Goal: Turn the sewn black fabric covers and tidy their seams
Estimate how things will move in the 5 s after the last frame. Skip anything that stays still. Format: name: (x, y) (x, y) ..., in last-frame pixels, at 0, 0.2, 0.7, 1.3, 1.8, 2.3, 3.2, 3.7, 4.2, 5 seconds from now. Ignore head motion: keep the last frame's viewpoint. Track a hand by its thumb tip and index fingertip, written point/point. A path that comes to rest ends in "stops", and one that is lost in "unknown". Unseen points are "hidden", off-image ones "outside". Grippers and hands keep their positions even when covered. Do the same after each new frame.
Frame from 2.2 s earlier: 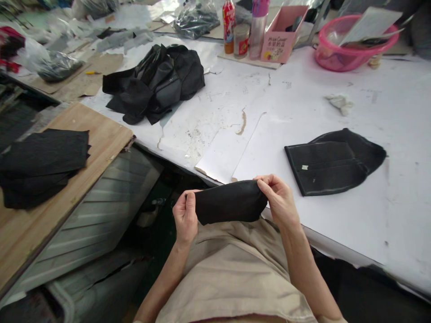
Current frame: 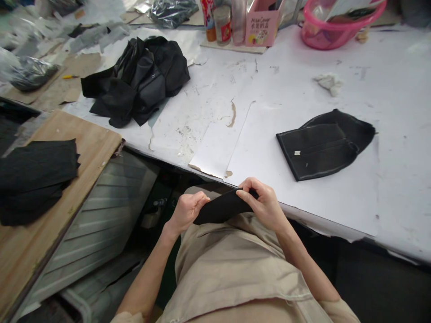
sewn black fabric cover: (224, 206) (227, 201) (228, 202) (228, 204) (233, 206) (233, 205) (233, 207) (230, 207) (230, 207) (224, 199)
left hand: (210, 199)/(208, 205) (228, 199)/(224, 195) (226, 184)/(227, 194) (231, 186)/(227, 192) (232, 191)/(229, 196) (231, 189)/(228, 195) (234, 192)/(231, 194) (235, 200)/(231, 198) (229, 193)/(224, 202) (207, 182)/(202, 193)
right hand: (238, 189)/(246, 197) (231, 189)/(240, 196) (232, 193)/(240, 193) (230, 193)/(234, 195) (235, 190)/(236, 185) (240, 187)/(237, 186) (236, 191)/(239, 194) (238, 191)/(241, 194) (235, 191)/(240, 195) (241, 190)/(246, 197)

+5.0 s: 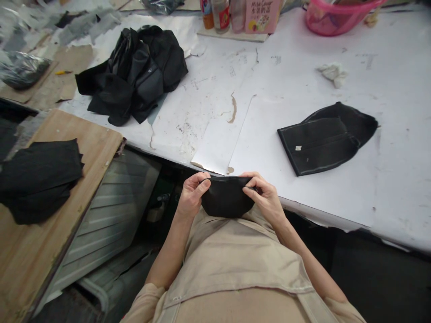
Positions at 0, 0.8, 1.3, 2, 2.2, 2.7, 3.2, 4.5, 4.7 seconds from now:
left hand: (211, 181)/(206, 190) (212, 180)/(214, 188) (214, 183)/(213, 194) (212, 183)/(215, 193) (212, 184)/(215, 191) (219, 185)/(218, 187) (220, 186)/(222, 184) (218, 186)/(217, 190) (217, 185)/(215, 189)
right hand: (243, 187)/(248, 194) (246, 181)/(250, 188) (241, 182)/(248, 188) (241, 184)/(246, 190) (240, 185)/(247, 191) (230, 189)/(235, 191) (231, 188)/(236, 190) (239, 186)/(242, 189) (242, 185)/(243, 191)

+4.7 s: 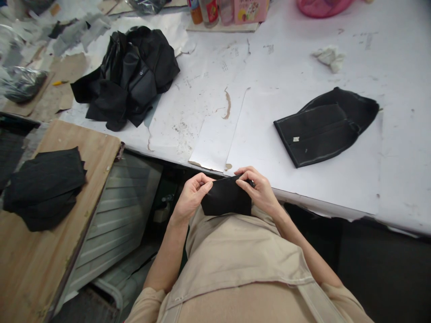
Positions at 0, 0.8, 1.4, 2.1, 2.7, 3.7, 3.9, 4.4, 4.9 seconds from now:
left hand: (213, 182)/(212, 186) (214, 181)/(213, 185) (212, 182)/(212, 185) (210, 180)/(210, 184) (211, 181)/(211, 184) (224, 185)/(224, 187) (224, 185)/(221, 190) (226, 189)/(222, 192) (228, 192)/(224, 195)

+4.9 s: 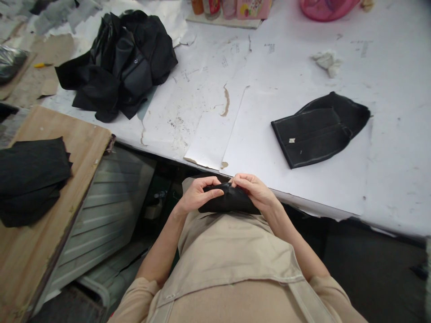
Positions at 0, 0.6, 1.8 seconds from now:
left hand: (224, 190)/(219, 193) (227, 189)/(222, 192) (228, 182)/(226, 186)
right hand: (235, 181)/(235, 188) (229, 191)/(236, 189) (228, 190)/(232, 190)

